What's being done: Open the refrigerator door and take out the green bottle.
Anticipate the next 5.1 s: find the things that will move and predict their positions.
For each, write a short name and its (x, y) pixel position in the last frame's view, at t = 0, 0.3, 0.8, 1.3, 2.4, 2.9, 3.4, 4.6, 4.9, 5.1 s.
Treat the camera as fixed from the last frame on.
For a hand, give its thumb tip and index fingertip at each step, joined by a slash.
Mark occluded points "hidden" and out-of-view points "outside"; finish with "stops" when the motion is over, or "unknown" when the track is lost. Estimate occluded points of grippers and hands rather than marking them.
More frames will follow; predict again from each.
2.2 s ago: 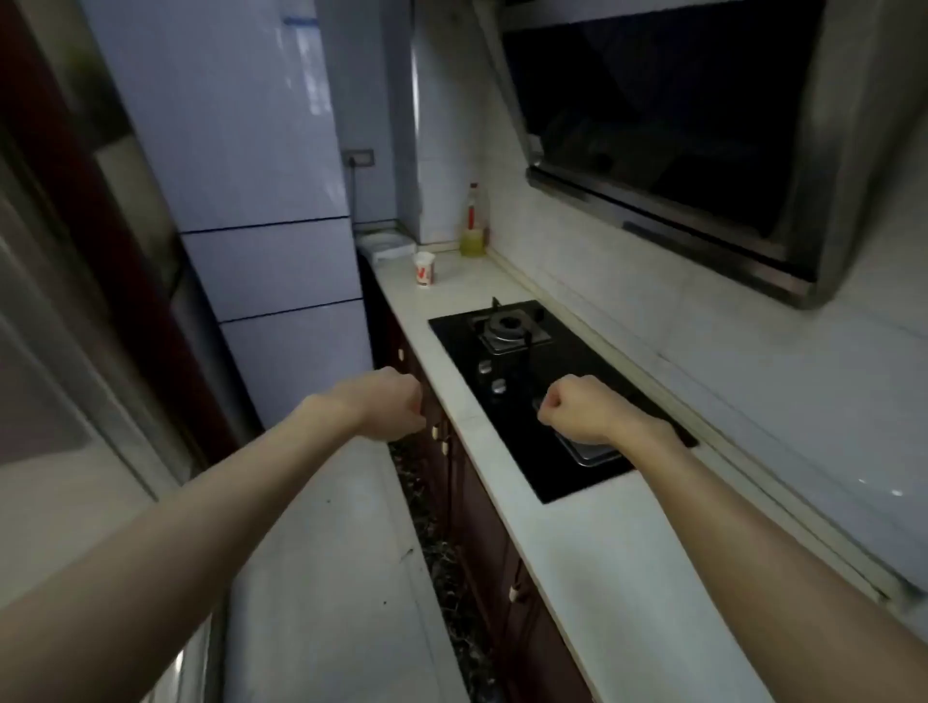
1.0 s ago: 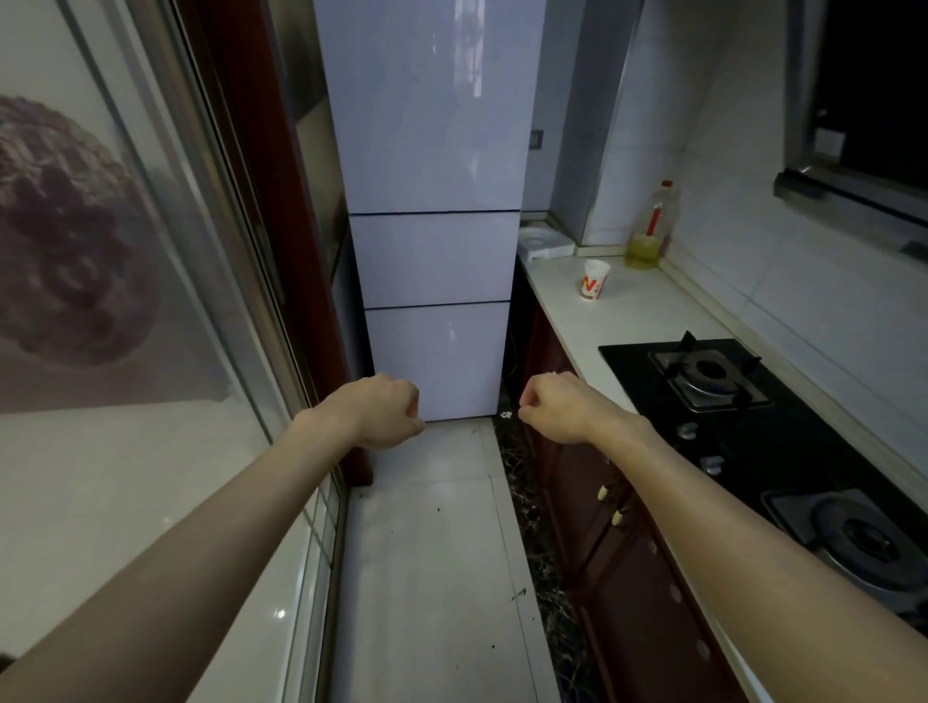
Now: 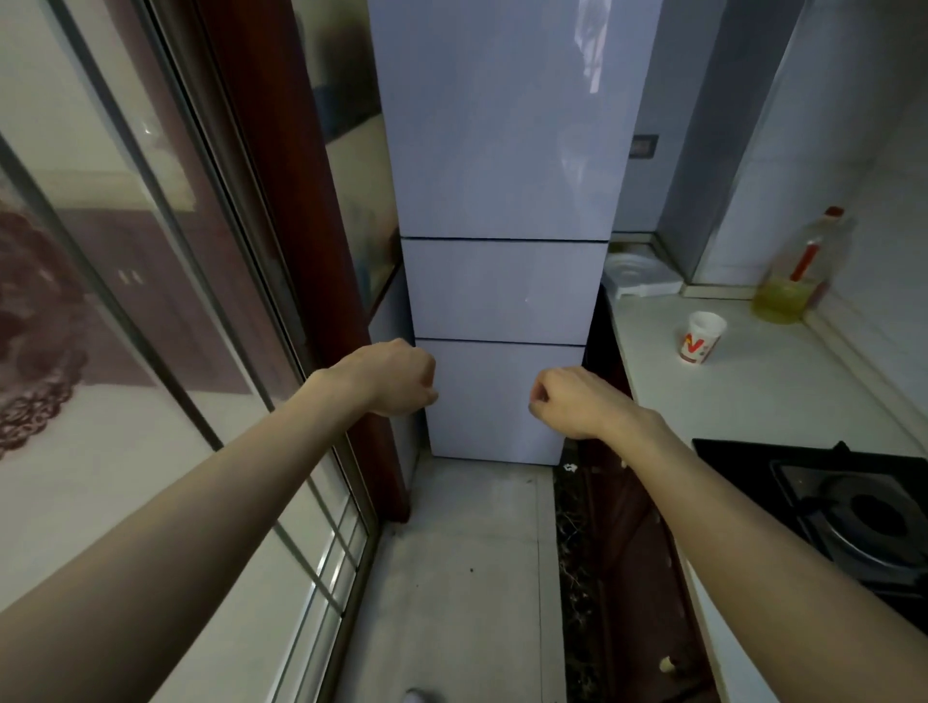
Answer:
white upper refrigerator door: (510, 104) (510, 104) (510, 104) (510, 104) (465, 102) (470, 104) (467, 109) (568, 95) (626, 103) (645, 108)
left hand: (435, 385)/(412, 392) (412, 325)/(395, 331) (399, 268)/(390, 272) (400, 234)/(391, 242) (394, 231)/(386, 239) (400, 233)/(395, 239) (408, 242)/(401, 227) (444, 259)/(452, 251) (451, 234)/(455, 235) (469, 225)/(471, 227)
right hand: (539, 400)/(549, 408) (487, 337)/(503, 349) (443, 278)/(454, 286) (456, 232)/(466, 239) (380, 162)/(392, 166) (378, 171)/(389, 172) (372, 192)/(388, 193) (452, 215)/(462, 220) (476, 241)/(482, 232) (485, 244)/(500, 219)

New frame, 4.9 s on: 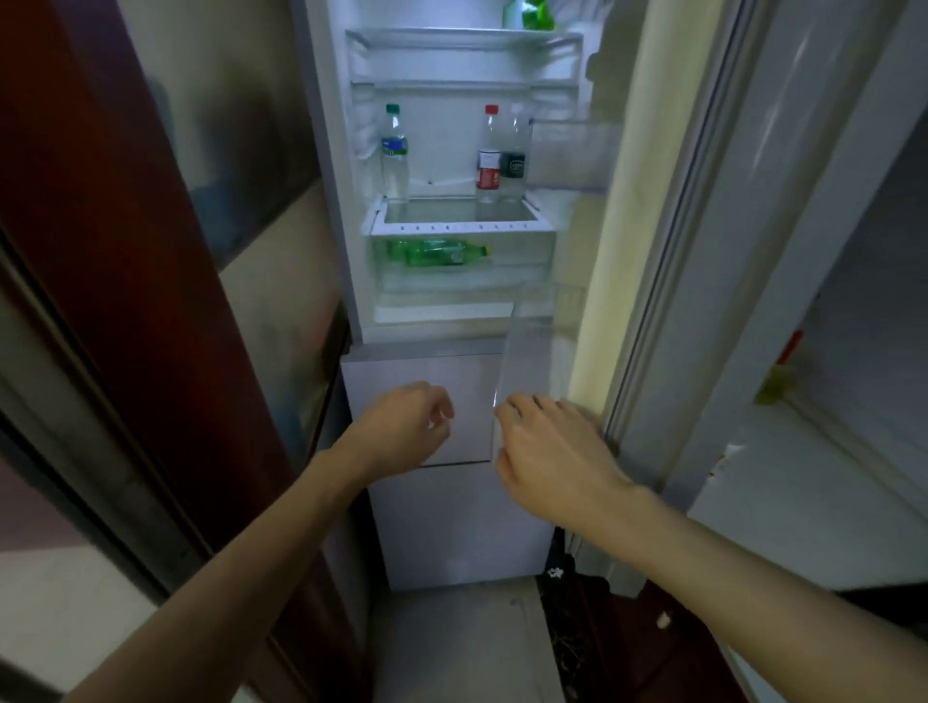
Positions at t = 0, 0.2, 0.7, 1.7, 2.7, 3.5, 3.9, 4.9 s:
white upper refrigerator door: (689, 225) (705, 226) (733, 239) (759, 111) stops
large green drink bottle: (529, 14) (529, 14) (529, 14) (529, 14) (529, 14) (528, 10) (538, 11) (502, 5)
green bottle cap: (542, 14) (542, 14) (542, 14) (542, 14) (542, 14) hidden hidden (488, 2)
left hand: (449, 416)/(451, 411) (477, 401)/(475, 397) (509, 383)/(504, 385) (463, 242)/(451, 247) (491, 48)/(490, 58) (538, 13)/(559, 4) (525, 8)/(537, 4) (505, 28)/outside
right hand: (504, 445)/(505, 419) (512, 438)/(521, 388) (562, 419)/(569, 400) (520, 236)/(526, 244) (519, 99)/(522, 102) (519, 84)/(522, 87) (516, 90)/(520, 95) (532, 80)/(537, 81)

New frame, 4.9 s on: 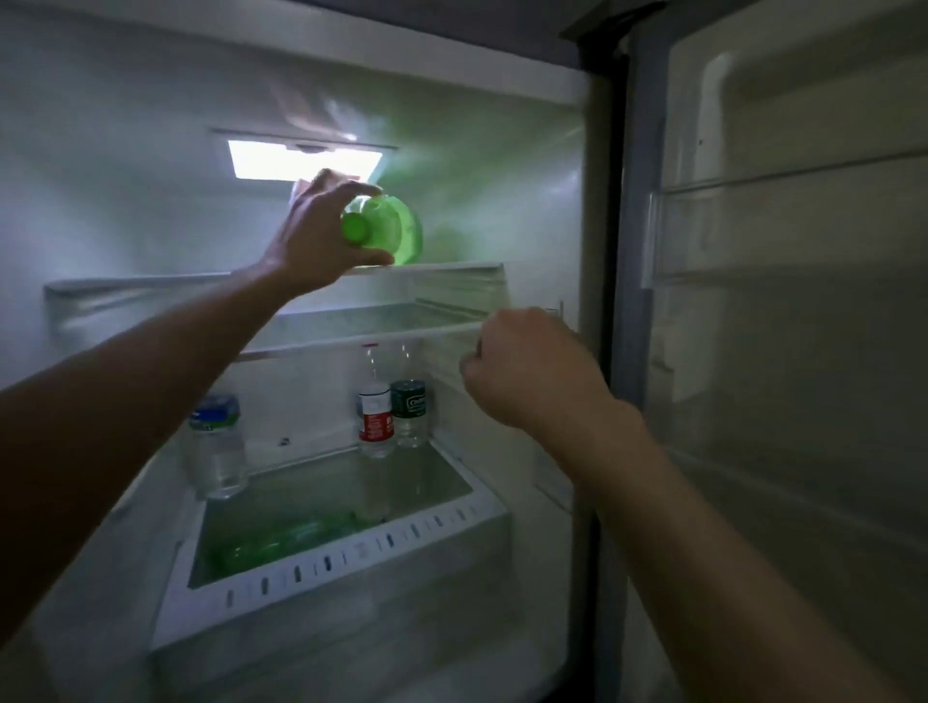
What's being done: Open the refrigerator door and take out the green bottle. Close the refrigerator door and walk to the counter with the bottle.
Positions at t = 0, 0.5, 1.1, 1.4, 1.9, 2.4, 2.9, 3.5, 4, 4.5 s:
white upper refrigerator door: (798, 362) (798, 362) (798, 362) (798, 362) (798, 362) (798, 362) (798, 362) (798, 362) (798, 362) (871, 490)
large green drink bottle: (380, 232) (392, 232) (418, 220) (421, 230) (388, 193) outside hidden hidden hidden hidden
green bottle cap: (355, 228) (378, 218) (411, 219) (412, 236) (339, 157) (412, 562) outside hidden hidden hidden
left hand: (390, 262)/(374, 199) (424, 235)/(411, 197) (461, 253)/(421, 185) (422, 291)/(419, 190) (441, 216)/(337, 128) (582, 701)/(426, 577) outside unknown
right hand: (476, 355)/(498, 368) (547, 426)/(588, 448) (552, 427)/(603, 445) (561, 429)/(606, 448) (572, 436)/(624, 450) (583, 441)/(612, 459) (644, 445)/(639, 443) unknown

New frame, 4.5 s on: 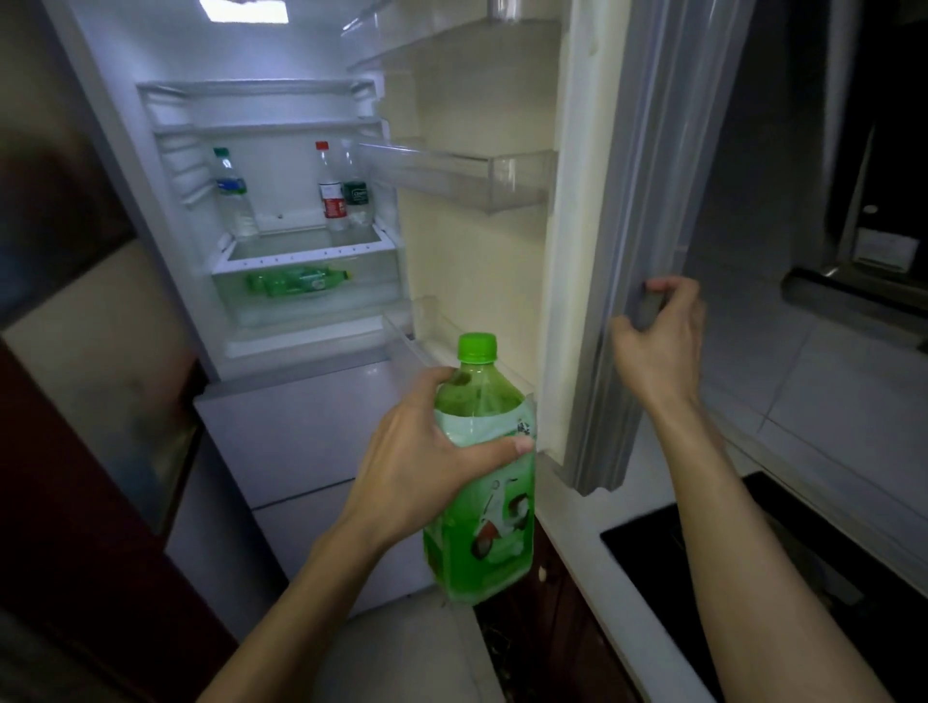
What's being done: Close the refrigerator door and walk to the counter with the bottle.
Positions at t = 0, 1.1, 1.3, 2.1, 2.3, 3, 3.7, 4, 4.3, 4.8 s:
white upper refrigerator door: (536, 210) (354, 222) (338, 226) (329, 227) (336, 227) (350, 277) stops
large green drink bottle: (480, 478) (97, 621) (113, 564) (204, 412) (213, 396) (275, 372) (443, 366) (483, 369) (498, 363) (511, 371)
green bottle cap: (477, 348) (86, 500) (93, 463) (182, 351) (199, 340) (282, 325) (455, 334) (495, 341) (512, 343) (532, 353)
left hand: (529, 446)/(465, 370) (138, 575)/(95, 522) (154, 519)/(101, 484) (226, 386)/(179, 366) (234, 374)/(194, 353) (294, 362)/(278, 339) (461, 372)/(451, 342) (498, 370)/(492, 350) (511, 367)/(510, 347) (523, 373)/(526, 358)
right hand: (621, 323)/(648, 287) (211, 390)/(160, 332) (190, 366)/(132, 318) (264, 323)/(253, 304) (261, 317)/(250, 299) (343, 332)/(338, 312) (525, 389)/(532, 383) (551, 400)/(578, 385) (543, 401)/(585, 385) (551, 402)/(590, 395)

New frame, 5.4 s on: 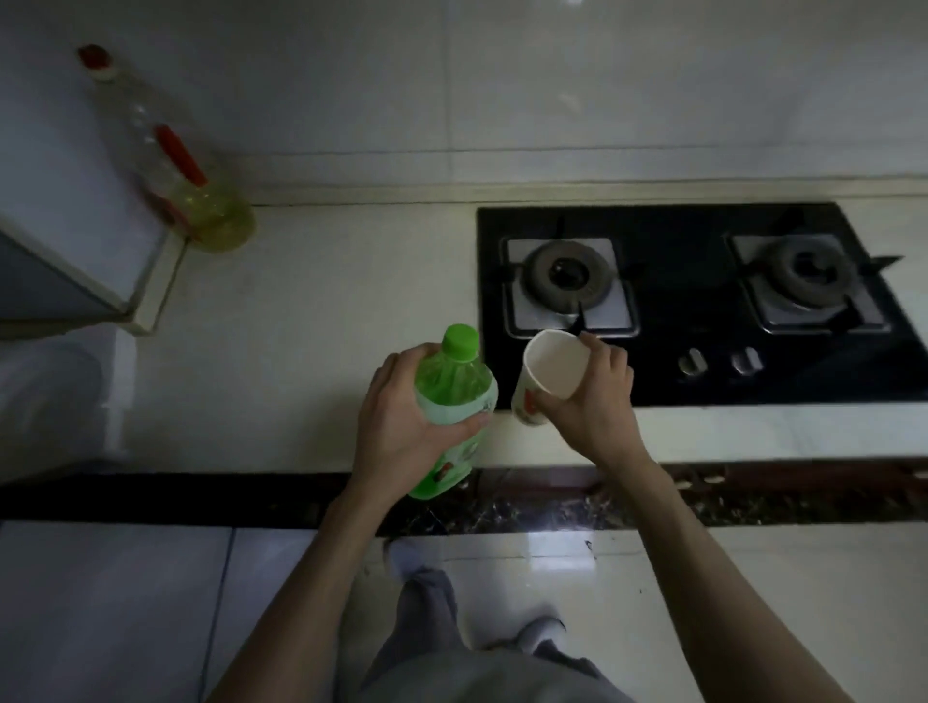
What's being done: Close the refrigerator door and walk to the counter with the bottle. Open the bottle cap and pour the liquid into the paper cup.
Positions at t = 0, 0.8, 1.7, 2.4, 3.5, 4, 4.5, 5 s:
large green drink bottle: (452, 417) outside outside outside outside outside outside outside
green bottle cap: (461, 342) outside outside outside outside outside outside outside
white paper cup with red logo: (551, 375) outside outside outside outside outside outside outside
left hand: (491, 419)/(447, 350) outside outside outside outside outside outside outside
right hand: (530, 392)/(582, 334) outside outside outside outside outside outside outside

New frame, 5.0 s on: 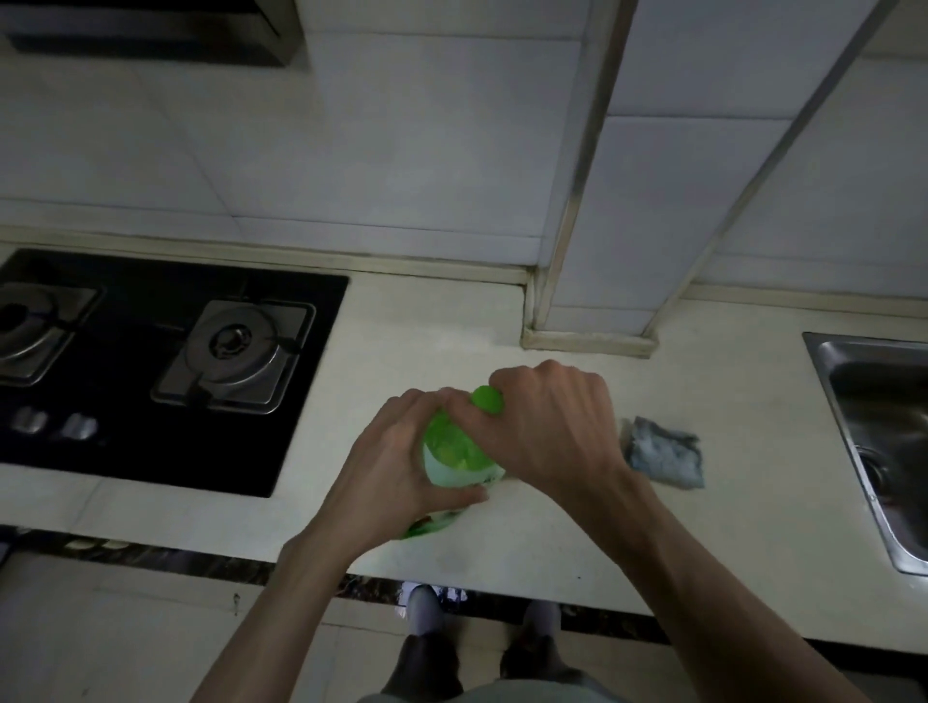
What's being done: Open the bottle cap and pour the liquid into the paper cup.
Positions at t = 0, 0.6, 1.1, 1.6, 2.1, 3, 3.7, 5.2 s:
large green drink bottle: (452, 461) (428, 397) (465, 367) (444, 384) (443, 392) (464, 414) (483, 410) (478, 416)
green bottle cap: (487, 400) (445, 327) (525, 272) (534, 285) (528, 283) (538, 326) (559, 334) (601, 305)
left hand: (489, 500)/(468, 409) (471, 463)/(421, 350) (485, 426)/(447, 336) (441, 440)/(446, 343) (459, 447)/(437, 352) (473, 473)/(453, 372) (493, 467)/(472, 371) (484, 471)/(465, 380)
right hand: (445, 380)/(522, 422) (423, 291)/(484, 338) (516, 241)/(563, 287) (513, 253)/(556, 314) (477, 265)/(543, 302) (514, 321)/(529, 327) (547, 327)/(547, 313) (589, 319)/(581, 290)

